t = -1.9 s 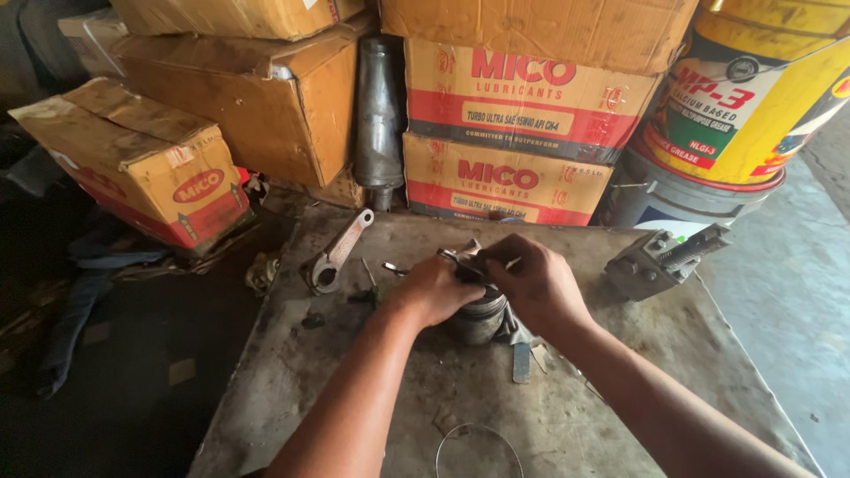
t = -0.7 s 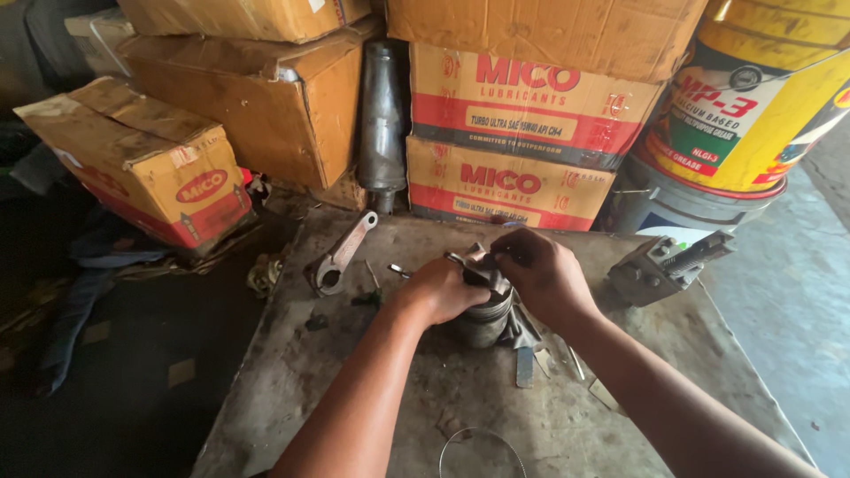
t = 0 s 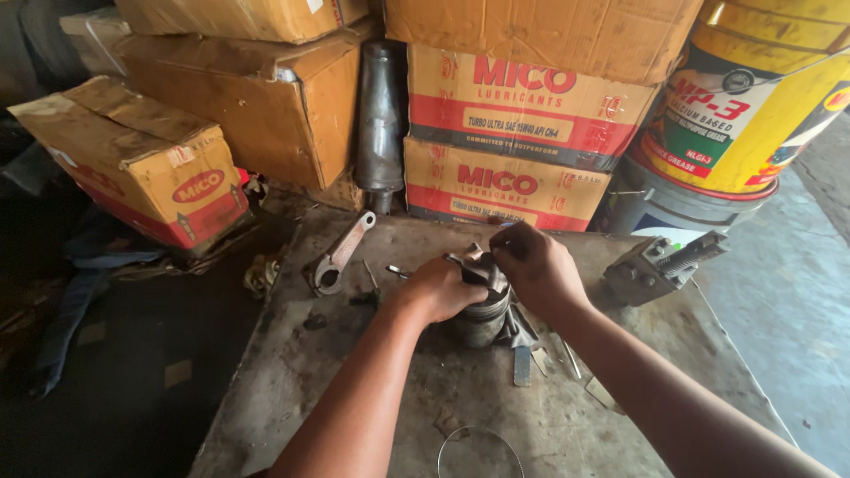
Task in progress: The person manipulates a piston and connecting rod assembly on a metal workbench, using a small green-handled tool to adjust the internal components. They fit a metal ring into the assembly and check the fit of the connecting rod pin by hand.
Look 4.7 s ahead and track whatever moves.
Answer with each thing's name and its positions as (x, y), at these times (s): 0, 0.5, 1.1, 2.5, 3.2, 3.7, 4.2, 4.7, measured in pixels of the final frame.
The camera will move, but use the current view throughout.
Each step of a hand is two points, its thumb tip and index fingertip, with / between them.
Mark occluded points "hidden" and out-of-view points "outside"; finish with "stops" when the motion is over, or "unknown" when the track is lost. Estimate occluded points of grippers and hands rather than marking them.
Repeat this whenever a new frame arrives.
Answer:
left hand: (483, 293)/(477, 273) (482, 289)/(474, 269) (499, 292)/(491, 262) (496, 282)/(481, 263) (493, 279)/(477, 267) (495, 282)/(488, 264) (493, 283)/(476, 269) (494, 282)/(483, 274)
right hand: (495, 250)/(500, 240) (496, 273)/(503, 262) (492, 269)/(499, 258) (492, 261)/(491, 250) (489, 250)/(492, 241) (486, 255)/(491, 249) (490, 251)/(493, 247) (494, 258)/(496, 251)

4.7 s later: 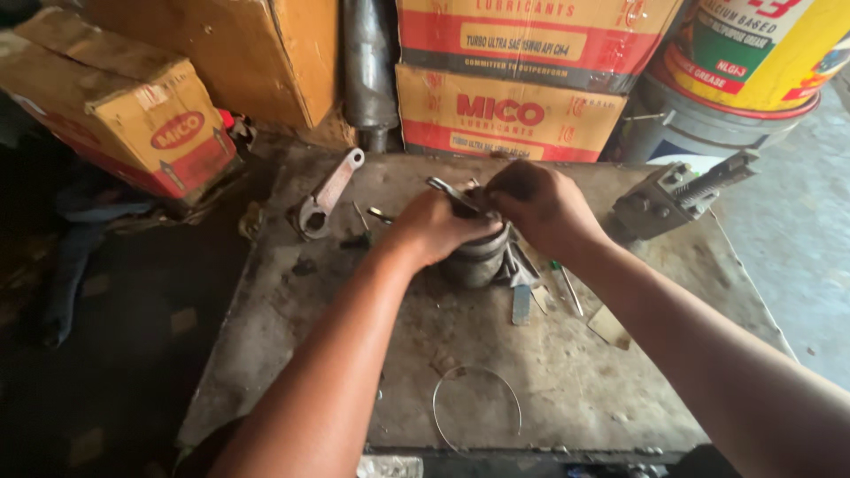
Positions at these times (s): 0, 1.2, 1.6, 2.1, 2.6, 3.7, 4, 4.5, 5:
small thin metal pin tool: hidden hidden (515, 198) (510, 194) (515, 204) (523, 224) hidden hidden hidden
left hand: (495, 227)/(483, 218) (498, 233)/(478, 219) (496, 233)/(484, 223) (495, 235)/(485, 222) (496, 235)/(484, 217) (494, 249)/(487, 217) stops
right hand: (494, 200)/(497, 193) (498, 190)/(500, 182) (489, 199)/(494, 188) (480, 194)/(487, 186) (485, 210)/(488, 200) (500, 227)/(499, 221) (499, 225)/(497, 223) (501, 218)/(502, 215) (500, 212)/(499, 208)

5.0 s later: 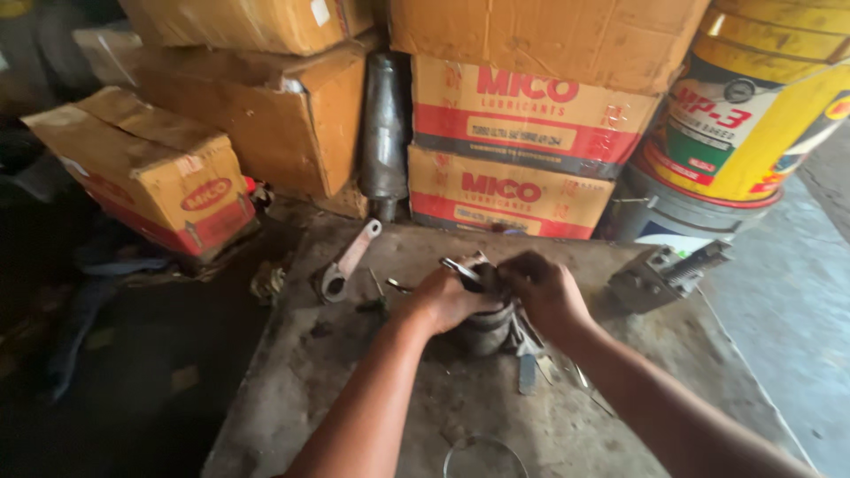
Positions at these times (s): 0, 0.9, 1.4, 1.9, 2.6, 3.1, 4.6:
left hand: (499, 305)/(492, 283) (501, 306)/(495, 283) (494, 304)/(490, 280) (494, 307)/(487, 282) (495, 305)/(495, 277) (486, 308)/(484, 265) (487, 307)/(486, 264)
right hand: (505, 273)/(504, 269) (485, 268)/(495, 266) (482, 264)/(492, 259) (487, 273)/(498, 273) (494, 277)/(501, 272) (513, 294)/(517, 291) (508, 282)/(510, 280)

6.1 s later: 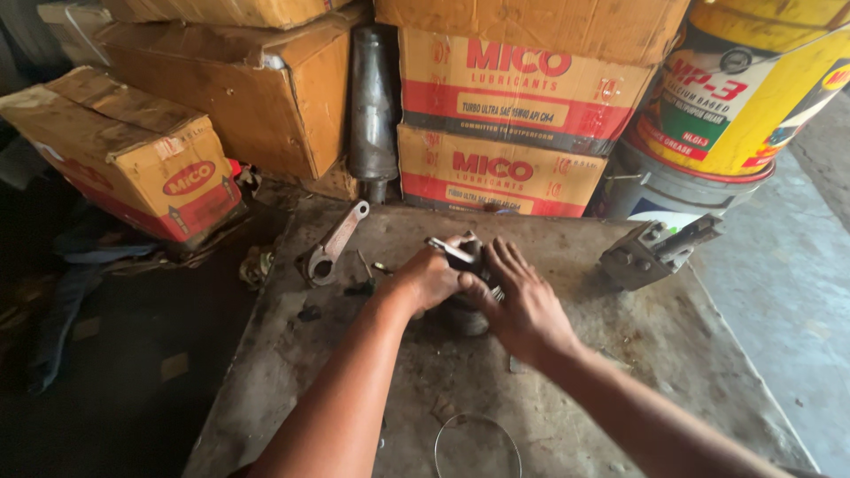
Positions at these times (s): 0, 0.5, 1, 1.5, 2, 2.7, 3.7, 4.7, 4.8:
left hand: (476, 279)/(477, 241) (472, 269)/(459, 222) (479, 270)/(470, 248) (481, 254)/(461, 244) (470, 248)/(457, 246) (472, 229)/(458, 241) (454, 227)/(458, 243) (474, 262)/(459, 236) (468, 260)/(459, 237)
right hand: (466, 283)/(493, 242) (450, 291)/(489, 232) (458, 287)/(480, 233) (481, 264)/(477, 232) (486, 273)/(473, 237) (486, 238)/(485, 222) (454, 290)/(471, 218) (444, 277)/(477, 223) (446, 274)/(476, 222)

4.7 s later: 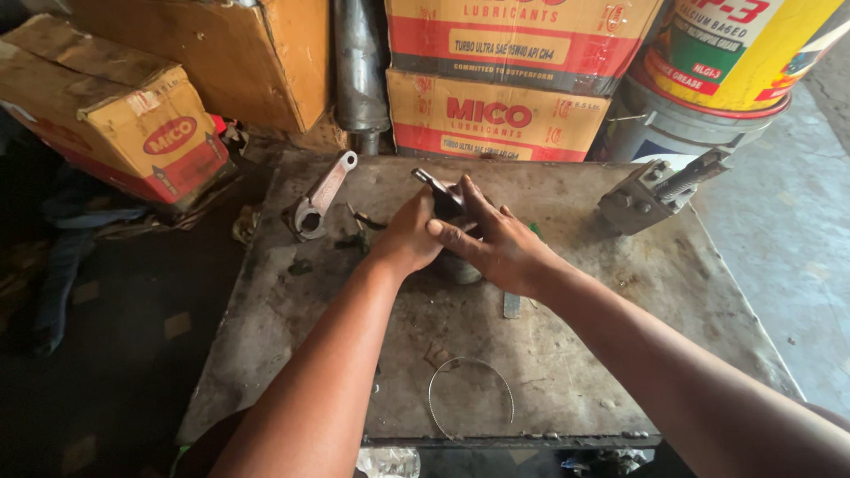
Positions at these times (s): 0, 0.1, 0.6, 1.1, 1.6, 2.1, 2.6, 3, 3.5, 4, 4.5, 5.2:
right hand: (437, 233)/(472, 178) (438, 229)/(472, 176) (428, 226)/(470, 164) (430, 239)/(470, 171) (428, 224)/(475, 163) (425, 251)/(467, 173) (424, 240)/(462, 173) (425, 232)/(462, 171) (429, 250)/(459, 177) (429, 223)/(466, 164) (436, 240)/(477, 174) (438, 250)/(474, 173)

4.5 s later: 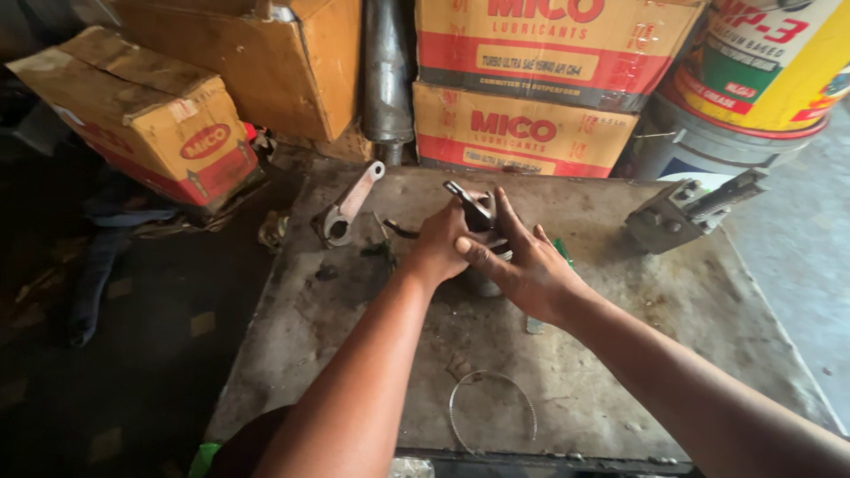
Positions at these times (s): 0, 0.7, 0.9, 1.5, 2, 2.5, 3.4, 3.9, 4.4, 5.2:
left hand: (498, 236)/(478, 204) (506, 241)/(483, 201) (505, 234)/(491, 208) (506, 235)/(484, 204) (502, 235)/(487, 208) (502, 236)/(478, 200) (506, 232)/(479, 202) (503, 229)/(479, 203) (504, 238)/(482, 201) (493, 208)/(479, 203)
right hand: (464, 251)/(505, 186) (466, 261)/(502, 186) (462, 229)/(498, 172) (453, 287)/(491, 196) (468, 243)/(502, 185) (456, 261)/(493, 193) (478, 233)/(506, 183) (467, 224)/(502, 178) (460, 251)/(490, 185) (515, 200)/(535, 167)

